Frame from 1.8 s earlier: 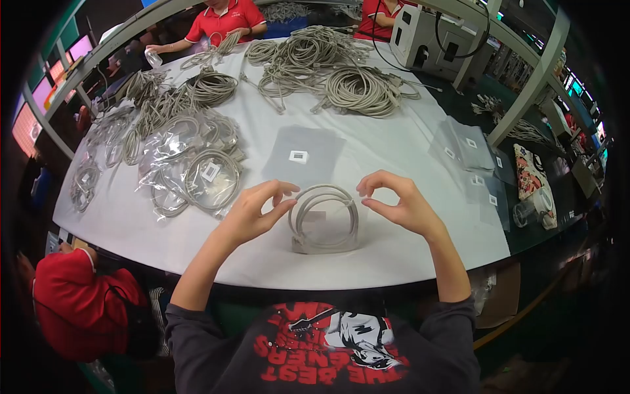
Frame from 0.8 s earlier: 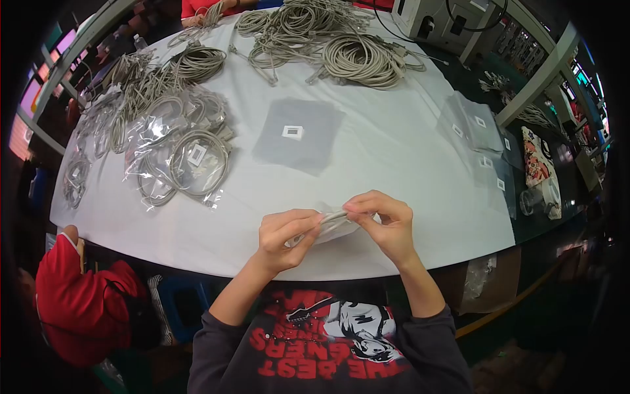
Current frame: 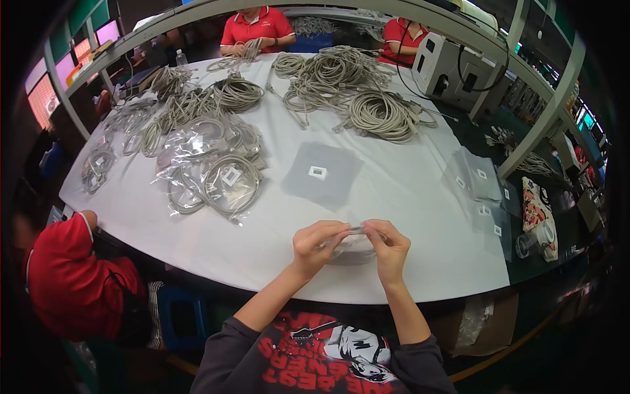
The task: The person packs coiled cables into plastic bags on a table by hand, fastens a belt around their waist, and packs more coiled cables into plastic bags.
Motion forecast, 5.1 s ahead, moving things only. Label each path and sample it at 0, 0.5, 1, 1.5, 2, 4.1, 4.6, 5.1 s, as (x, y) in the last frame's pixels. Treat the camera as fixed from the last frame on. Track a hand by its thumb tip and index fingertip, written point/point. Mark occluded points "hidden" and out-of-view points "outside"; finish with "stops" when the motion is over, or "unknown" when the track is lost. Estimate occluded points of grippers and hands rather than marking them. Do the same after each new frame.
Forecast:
coiled grey cable in clear plastic bag: (352, 244) (349, 253) (375, 236) (380, 245) (375, 242) (234, 140) stops
left hand: (344, 231)/(344, 223) (341, 241)/(337, 239) (343, 214)/(348, 209) (358, 225)/(361, 221) (353, 226)/(348, 218) (247, 335)/(250, 336) (264, 334)/(262, 332) (268, 337)/(270, 333)
right hand: (366, 230)/(364, 223) (357, 235)/(354, 232) (388, 208)/(376, 210) (408, 233)/(402, 226) (361, 231)/(362, 221) (393, 368)/(390, 367) (365, 322)/(372, 307) (378, 326)/(384, 315)

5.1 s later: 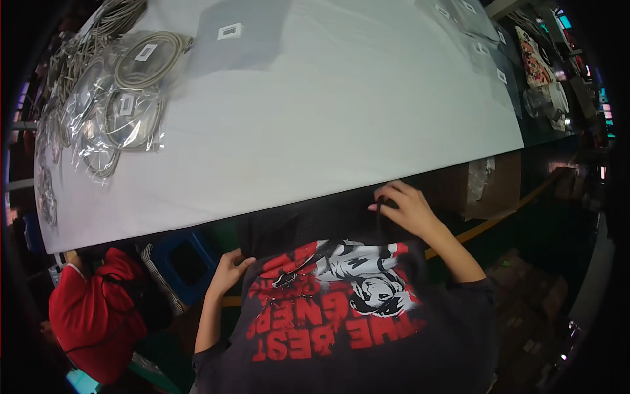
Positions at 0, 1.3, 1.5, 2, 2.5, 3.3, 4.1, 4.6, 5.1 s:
left hand: (255, 261)/(256, 254) (259, 251)/(257, 245) (262, 250)/(258, 243) (290, 251)/(280, 232) (325, 247)/(324, 221) (324, 236)/(322, 203) (380, 263)/(383, 227) (378, 253)/(379, 224) (302, 224)/(299, 202)
right hand: (378, 212)/(382, 194) (323, 223)/(328, 182) (327, 224)/(332, 179) (387, 223)/(371, 201) (371, 231)/(359, 211) (361, 228)/(358, 214) (385, 268)/(390, 229) (404, 267)/(395, 244) (406, 264)/(390, 246)

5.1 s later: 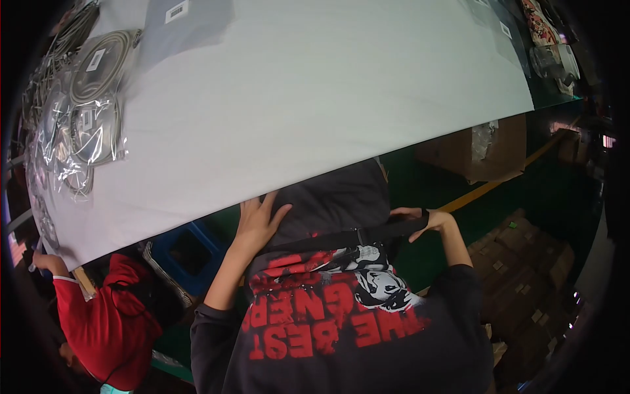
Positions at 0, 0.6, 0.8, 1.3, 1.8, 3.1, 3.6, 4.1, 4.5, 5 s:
left hand: (289, 208)/(283, 184) (237, 229)/(239, 221) (262, 293)/(263, 287) (258, 281)/(253, 271) (261, 279)/(256, 264) (280, 286)/(278, 279) (279, 277)/(276, 272) (261, 268)/(257, 261) (268, 68)/(255, 83) (265, 51)/(251, 68)
right hand: (410, 241)/(391, 219) (397, 240)/(389, 223) (392, 245)/(392, 224) (397, 273)/(400, 266) (393, 262)/(388, 258) (401, 260)/(393, 248) (395, 243)/(389, 232) (409, 241)/(405, 232) outside unknown

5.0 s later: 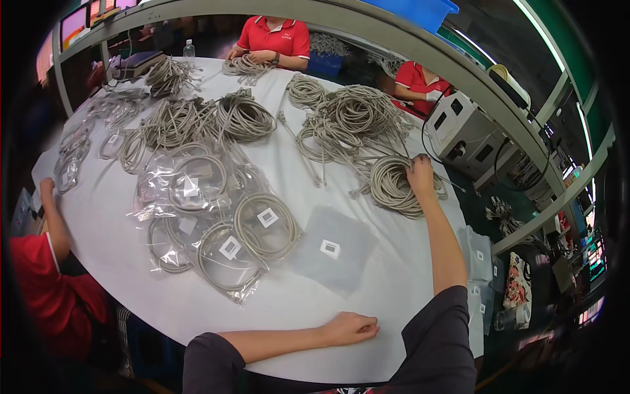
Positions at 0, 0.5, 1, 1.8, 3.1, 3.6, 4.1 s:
coiled grey cable: (399, 180) (403, 186) (415, 204) (441, 231) (365, 349) (360, 352) (358, 354)
left hand: (376, 329)/(364, 330) (377, 328)/(366, 329) (374, 329)/(364, 329) (375, 329)/(364, 330) (320, 331)/(362, 337) (308, 334)/(348, 338) (308, 324)/(339, 333)
right hand: (409, 167)/(414, 159) (405, 184)/(421, 170) (424, 204)/(433, 185) (452, 214)/(455, 214) (406, 347)/(387, 358) (423, 343)/(397, 342) (404, 342)/(395, 362)

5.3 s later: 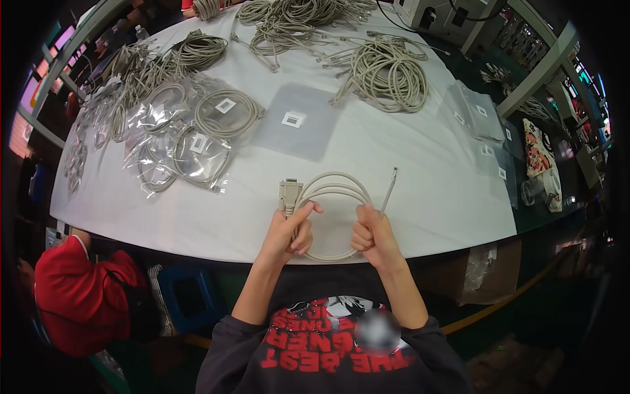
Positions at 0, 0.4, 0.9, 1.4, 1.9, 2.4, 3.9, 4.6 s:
coiled grey cable: (332, 215) (331, 231) (312, 210) (326, 210) (407, 224) (398, 212) (351, 216) (366, 200)
clear plastic bag with label: (296, 121) (296, 121) (296, 121) (296, 121) (303, 121) (302, 121) (313, 178) (333, 164)
left hand: (307, 208)/(320, 215) (332, 216)/(337, 227) (307, 204)/(313, 207) (339, 212)/(339, 211) (297, 136)/(292, 131) (286, 120)/(288, 116) (310, 184)/(325, 161) (316, 209)/(345, 171)
right hand: (371, 199)/(374, 225) (318, 240)/(340, 248) (310, 260)/(314, 236) (321, 258)/(319, 244) (439, 249)/(428, 266) (436, 231)/(425, 252) (359, 256)/(364, 242) (362, 235)/(367, 227)

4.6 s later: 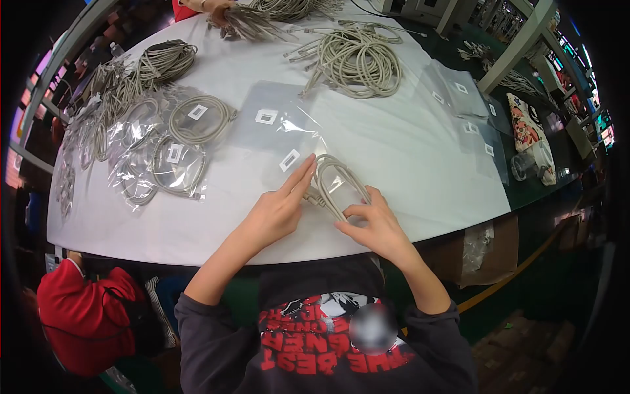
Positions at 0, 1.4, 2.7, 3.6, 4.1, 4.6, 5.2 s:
coiled grey cable: (341, 191) (310, 189) (317, 189) (315, 187) (312, 178) (312, 189) (272, 172)
clear plastic bag with label: (303, 158) (308, 179) (312, 178) (310, 181) (308, 175) (312, 185) (267, 172)
left hand: (290, 206)/(314, 164) (272, 190)/(264, 195) (308, 184)/(306, 182) (294, 183)/(293, 181) (281, 166)/(281, 171) (268, 172)/(272, 174) (211, 143)/(218, 146)
right hand: (340, 227)/(346, 219) (353, 187)/(351, 168) (331, 187)/(327, 178) (330, 177)/(327, 168) (342, 156)/(338, 153) (355, 172)/(346, 158) (360, 117)/(365, 106)

